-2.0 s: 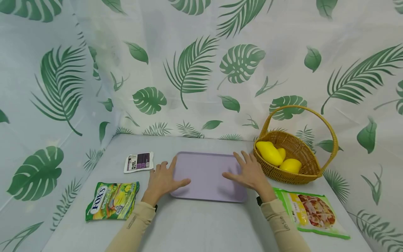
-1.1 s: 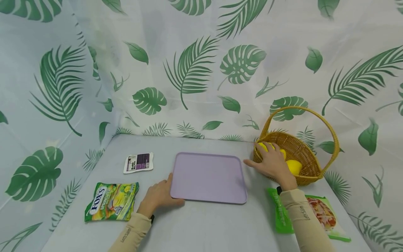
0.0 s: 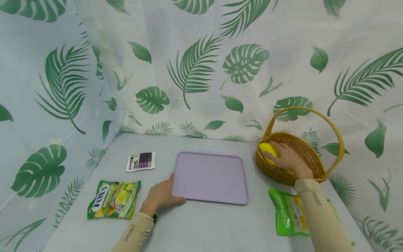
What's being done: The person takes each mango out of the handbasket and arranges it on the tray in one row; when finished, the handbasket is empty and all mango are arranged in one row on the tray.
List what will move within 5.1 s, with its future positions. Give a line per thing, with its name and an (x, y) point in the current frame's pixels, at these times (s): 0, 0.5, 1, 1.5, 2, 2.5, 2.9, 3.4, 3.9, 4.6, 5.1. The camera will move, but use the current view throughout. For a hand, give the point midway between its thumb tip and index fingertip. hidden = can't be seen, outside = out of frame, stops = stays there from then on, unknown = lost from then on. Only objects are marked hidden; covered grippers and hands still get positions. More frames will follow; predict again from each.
yellow mango: (269, 152) (268, 151) (268, 147) (262, 146) (249, 151) (239, 160) (230, 165) (220, 165) (207, 163) (186, 160) (182, 161)
right hand: (273, 147) (273, 148) (272, 144) (266, 143) (253, 147) (242, 155) (235, 160) (225, 162) (213, 161) (193, 158) (188, 159)

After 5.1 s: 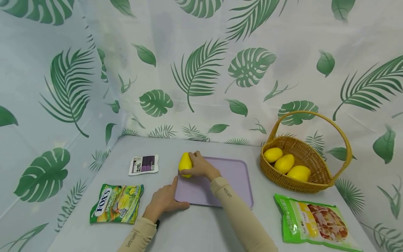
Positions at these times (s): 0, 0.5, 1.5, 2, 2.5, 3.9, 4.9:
right hand: (192, 162) (197, 160) (246, 152) (273, 153) (291, 159) (301, 170) (301, 163)

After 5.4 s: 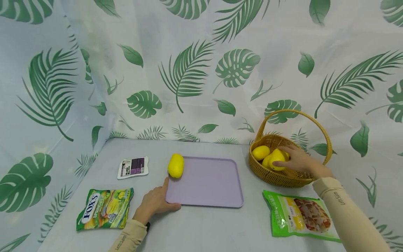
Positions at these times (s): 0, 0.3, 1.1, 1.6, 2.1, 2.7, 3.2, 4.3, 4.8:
yellow mango: (278, 160) (268, 157) (232, 158) (213, 161) (200, 167) (192, 167) stops
right hand: (281, 155) (272, 153) (236, 154) (217, 159) (205, 164) (197, 164) (194, 164) (224, 158) (244, 152)

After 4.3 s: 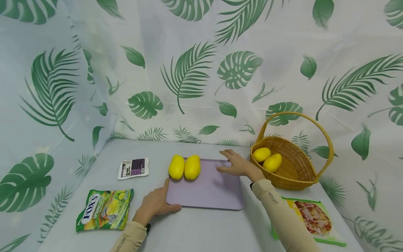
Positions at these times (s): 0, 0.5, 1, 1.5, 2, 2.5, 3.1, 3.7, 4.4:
yellow mango: (272, 162) (272, 162) (272, 162) (272, 162) (272, 162) (270, 163) (270, 163) (270, 159) (257, 154)
right hand: (225, 160) (245, 153) (266, 151) (273, 155) (275, 158) (274, 159) (275, 160) (274, 156) (263, 151)

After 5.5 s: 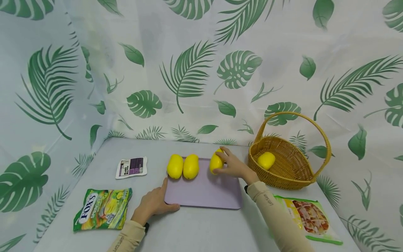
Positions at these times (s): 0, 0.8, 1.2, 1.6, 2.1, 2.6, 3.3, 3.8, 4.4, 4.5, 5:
yellow mango: (217, 162) (206, 167) stops
right hand: (221, 162) (210, 167) (208, 167) (209, 166) (214, 161) (229, 157) (256, 153) (270, 155) (276, 157) (276, 158) (270, 159)

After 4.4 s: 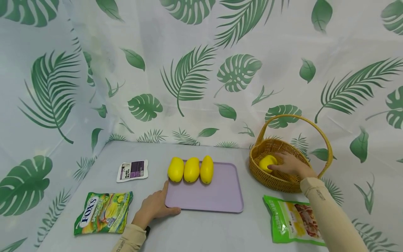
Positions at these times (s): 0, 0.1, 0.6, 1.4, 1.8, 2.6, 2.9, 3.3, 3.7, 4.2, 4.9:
yellow mango: (268, 164) (268, 164) (266, 164) (271, 165) (273, 164) (261, 159) (253, 161) (245, 165) (235, 169) (225, 173) (222, 172)
right hand: (277, 160) (277, 160) (271, 162) (275, 162) (277, 160) (267, 156) (259, 158) (251, 163) (241, 168) (229, 171) (227, 171)

